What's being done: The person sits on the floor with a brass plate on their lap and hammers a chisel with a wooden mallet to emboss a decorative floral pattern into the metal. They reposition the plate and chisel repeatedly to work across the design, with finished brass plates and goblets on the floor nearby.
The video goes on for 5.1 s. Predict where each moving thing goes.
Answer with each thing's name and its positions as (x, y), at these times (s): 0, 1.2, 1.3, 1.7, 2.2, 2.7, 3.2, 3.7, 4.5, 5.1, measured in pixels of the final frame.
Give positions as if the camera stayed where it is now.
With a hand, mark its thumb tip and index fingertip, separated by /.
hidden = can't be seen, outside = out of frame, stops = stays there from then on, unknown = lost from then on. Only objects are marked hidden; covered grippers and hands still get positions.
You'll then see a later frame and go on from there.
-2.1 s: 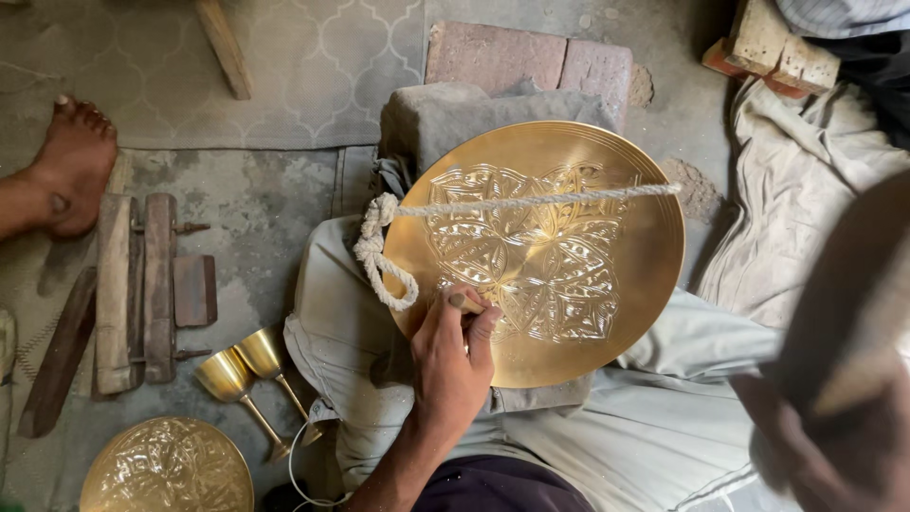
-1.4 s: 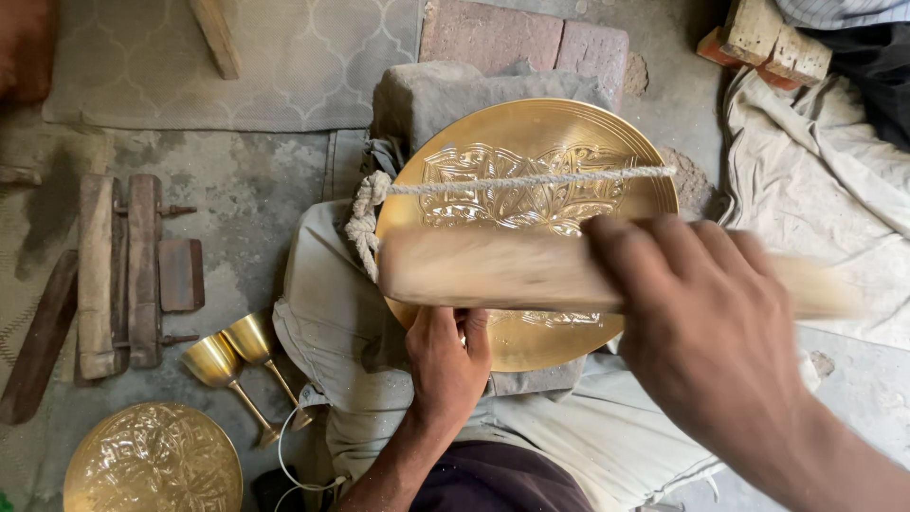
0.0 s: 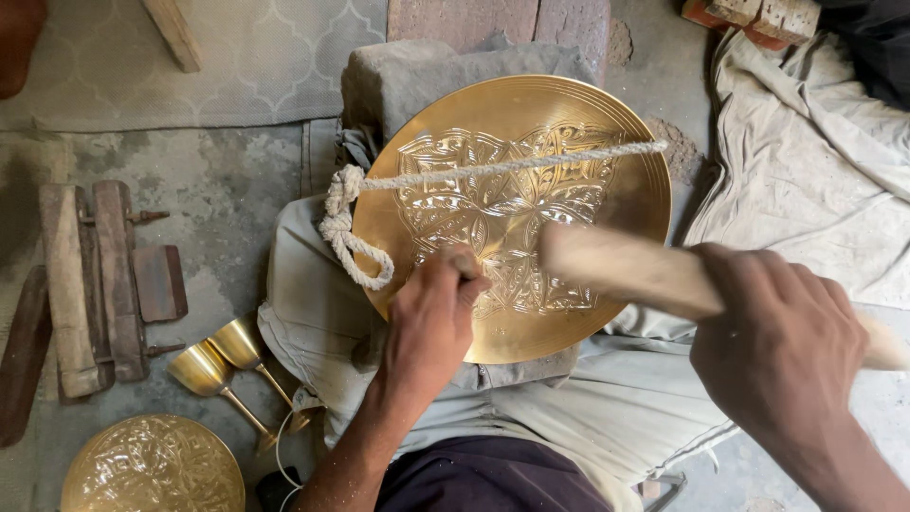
wooden mallet stick: (718, 290) (731, 264) (723, 260) (684, 266) (622, 298) (704, 263) (711, 261) (704, 285) (682, 290) (667, 291)
small chisel: (468, 266) (500, 255) (498, 253) (496, 254) (493, 254) (490, 254) (497, 253) hidden hidden (464, 295)
left hand: (491, 282)/(477, 269) (501, 280)/(498, 261) (505, 280)/(496, 263) (484, 294)/(468, 282) (467, 318)/(458, 312) (496, 278)/(486, 242) (509, 277)/(501, 246) (502, 290)/(492, 268) (486, 305)/(480, 280) (474, 317)/(467, 295)
right hand: (718, 289)/(704, 249) (718, 264)/(714, 215) (709, 265)/(704, 211) (649, 277)/(628, 207) (569, 297)/(536, 238) (714, 276)/(698, 231) (693, 255)/(700, 223) (680, 278)/(679, 252) (658, 283)/(656, 256) (630, 306)/(641, 269)

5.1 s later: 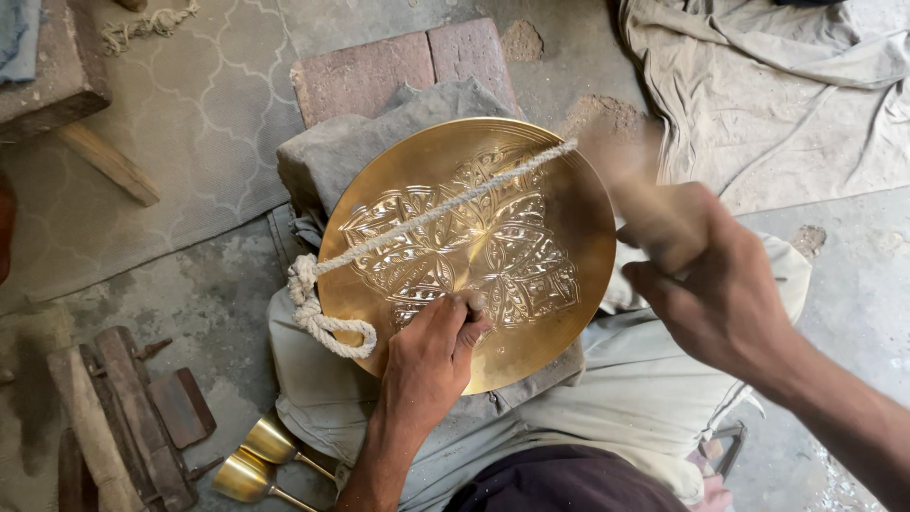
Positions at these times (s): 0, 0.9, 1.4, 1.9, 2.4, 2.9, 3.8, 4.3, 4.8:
engraved brass plate: (466, 255) (466, 255) (466, 255) (466, 255) (466, 255) (466, 255) (466, 255) (466, 255) (474, 288)
wooden mallet stick: (668, 228) (660, 284) (639, 294) (620, 300) (512, 342) (489, 340) (500, 336) (667, 332) (615, 384)
small chisel: (471, 302) (439, 347) (421, 373) (444, 405) (441, 404) hidden hidden (271, 410) (323, 416)
knotted white rope: (388, 235) (388, 235) (388, 235) (388, 235) (388, 235) (388, 235) (388, 235) (388, 235) (385, 256)
left hand: (487, 320)/(473, 301) (480, 342)/(470, 312) (455, 360)/(435, 360) (452, 370)/(445, 378) (451, 375)/(442, 364) (449, 368)/(438, 366) (446, 368)/(434, 361) (311, 394)/(285, 387) (366, 414)/(346, 421)
right hand: (638, 256)/(634, 215) (636, 289)/(626, 256) (633, 283)/(624, 255) (539, 320)/(521, 298) (537, 317)/(512, 287) (521, 312)/(502, 284) (516, 302)/(496, 286) (634, 371)/(673, 349) (605, 365)/(612, 339)

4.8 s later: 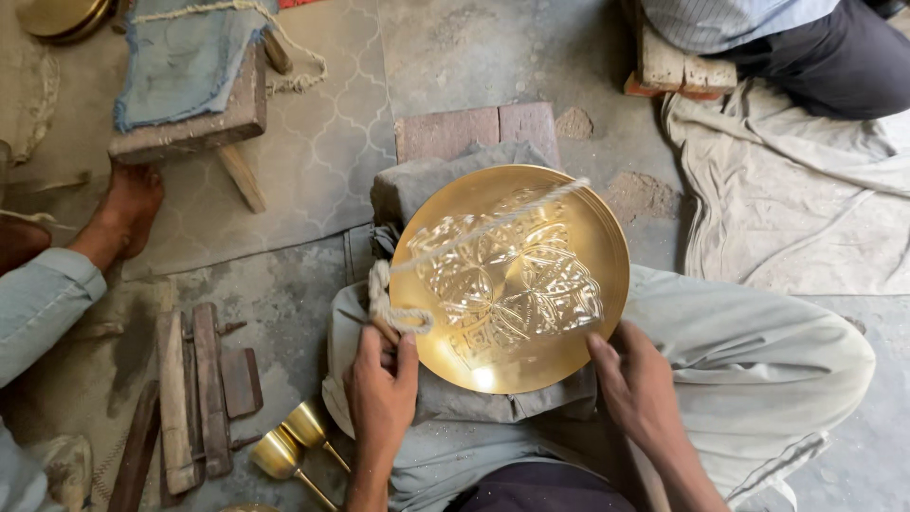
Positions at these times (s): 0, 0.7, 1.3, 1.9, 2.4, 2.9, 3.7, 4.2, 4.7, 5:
engraved brass plate: (509, 279) (551, 222) (528, 216) (519, 207) (501, 220) (484, 219) (500, 238) stops
wooden mallet stick: (633, 448) (633, 448) (633, 448) (633, 448) (633, 448) (633, 448) (607, 329) (697, 201) (557, 139) (550, 147)
small chisel: (384, 334) (399, 305) (394, 206) (433, 121) (400, 71) (466, 59) (445, 259) (471, 231) (475, 229) (471, 240)
knotted white rope: (444, 246) (477, 199) (450, 187) (479, 183) (460, 211) (452, 202) (459, 217) stops
left hand: (414, 339)/(398, 345) (428, 305)/(412, 300) (411, 215)/(399, 202) (433, 132)/(432, 131) (412, 78)/(413, 94) (466, 65)/(452, 76) (463, 266)/(451, 261) (493, 238)/(477, 231) (495, 234)/(481, 235) (489, 243)/(476, 245)
right hand: (605, 337)/(615, 323) (686, 308)/(658, 306) (629, 166)/(622, 178) (588, 112)/(593, 131) (586, 136)/(582, 122) (560, 134)/(562, 117) (589, 323)/(609, 302) (661, 250)/(703, 203) (568, 128)/(542, 109) (577, 140)/(537, 123)

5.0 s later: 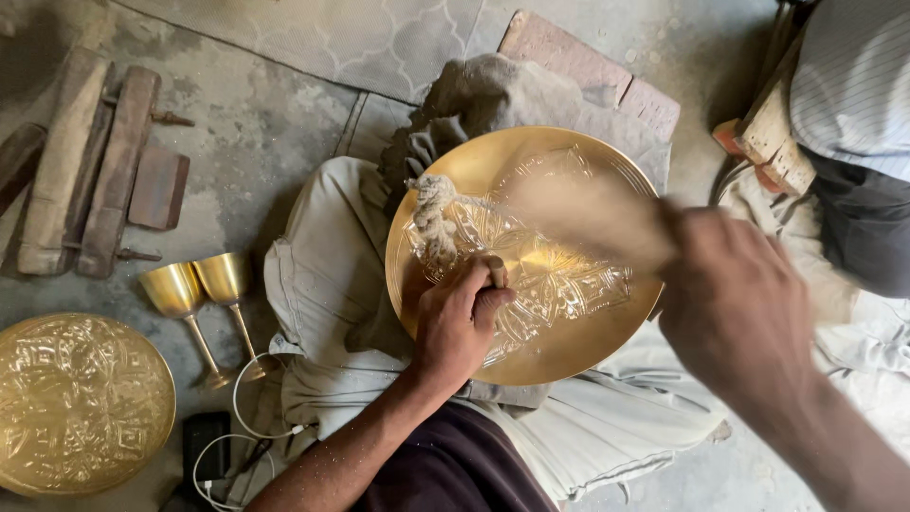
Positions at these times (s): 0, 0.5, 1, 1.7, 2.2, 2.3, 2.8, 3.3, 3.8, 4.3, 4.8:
wooden mallet stick: (654, 242) (666, 233) (663, 232) (657, 244) (641, 249) (628, 235) (616, 232) (625, 226) (618, 242) (618, 245) (642, 257)
small chisel: (496, 273) (479, 276) (468, 279) (465, 288) (466, 304) (464, 297) (466, 297) (464, 303) (464, 304) stops
left hand: (513, 288)/(499, 282) (495, 291)/(482, 287) (489, 294)/(474, 288) (486, 304)/(473, 294) (489, 309)/(473, 301) (490, 312)/(474, 305) (495, 311)/(476, 302) (495, 315)/(476, 304) stops
right hand: (688, 257)/(661, 207) (647, 255)/(622, 212) (631, 251)/(616, 212) (622, 253)/(613, 212) (612, 259)/(603, 226) (614, 267)/(601, 231) (629, 265)/(596, 227) (629, 265)/(605, 222) (616, 265)/(597, 218) (608, 255)/(601, 210) (618, 254)/(593, 219)

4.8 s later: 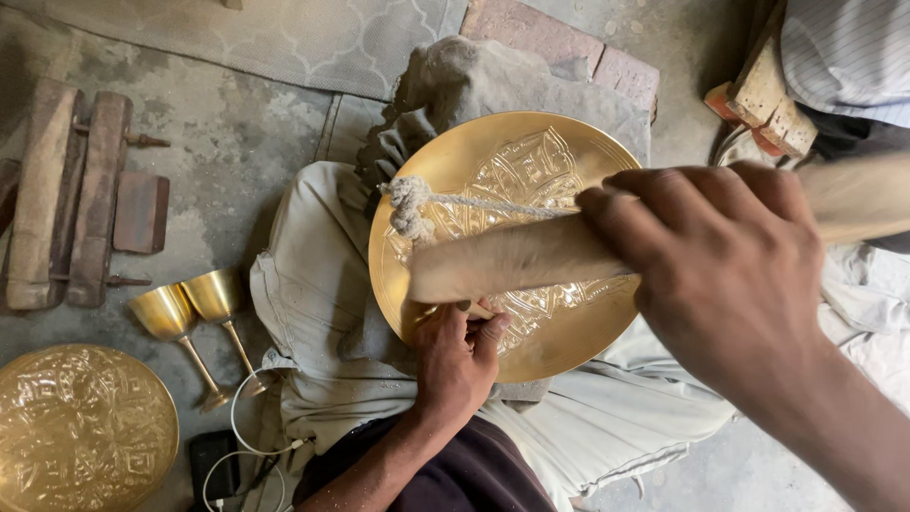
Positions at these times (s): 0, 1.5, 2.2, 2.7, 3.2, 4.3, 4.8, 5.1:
wooden mallet stick: (661, 235) (677, 265) (640, 284) (702, 327) (732, 399) (715, 384) (687, 388) (696, 377)
small chisel: (476, 310) (486, 332) (490, 336) (465, 292) (562, 295) (570, 307) (558, 311) (550, 307)
left hand: (510, 317)/(489, 308) (521, 330)/(502, 318) (525, 334)/(506, 327) (498, 319)/(469, 283) (562, 319)/(577, 288) (560, 315)/(568, 309) (549, 321)/(550, 316) (547, 319)/(547, 313)
right hand: (643, 233)/(609, 195) (654, 267)/(620, 225) (642, 273)/(612, 230) (705, 346)/(718, 284) (690, 413)/(722, 387) (701, 385)/(720, 350) (680, 385)/(698, 364) (685, 379)/(697, 352)

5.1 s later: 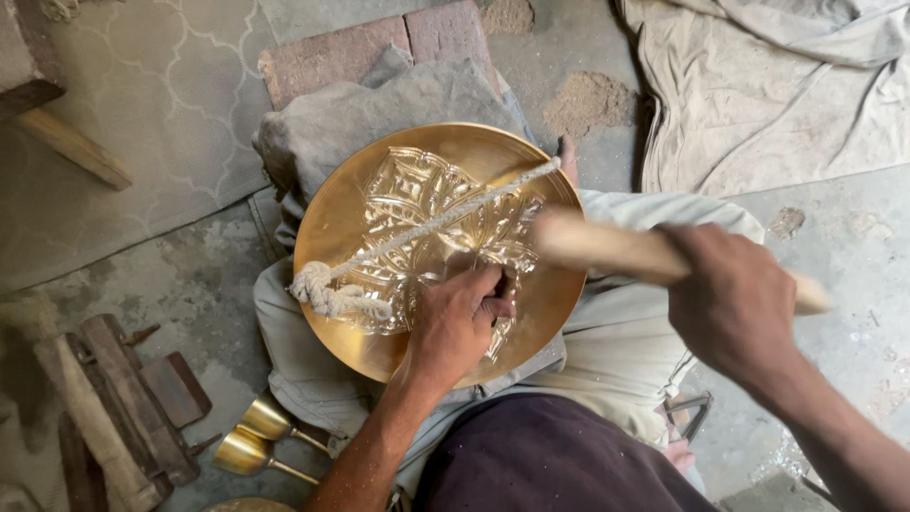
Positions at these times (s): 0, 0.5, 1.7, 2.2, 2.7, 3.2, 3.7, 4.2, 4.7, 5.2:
wooden mallet stick: (680, 262) (672, 270) (623, 254) (626, 254) (614, 258) (653, 265) (562, 281) (420, 324) (396, 339) (440, 298)
small chisel: (503, 283) (493, 293) (472, 304) (467, 306) (451, 316) (395, 366) (406, 373) (401, 374) (395, 382) hidden
left hand: (507, 295)/(503, 290) (506, 306)/(495, 300) (483, 314)/(473, 312) (481, 316)/(468, 320) (479, 319)/(459, 323) (422, 348)/(409, 351) (427, 358)/(416, 362) (426, 363)/(419, 367) (414, 371)/(406, 371) (418, 366)/(407, 366)
right hand: (669, 270)/(668, 236) (655, 270)/(651, 243) (635, 263)/(624, 237) (637, 264)/(612, 227) (617, 264)/(590, 231) (669, 274)/(633, 231) (543, 267)/(518, 246) (452, 303)/(396, 286) (420, 308)/(372, 294) (451, 292)/(392, 275)

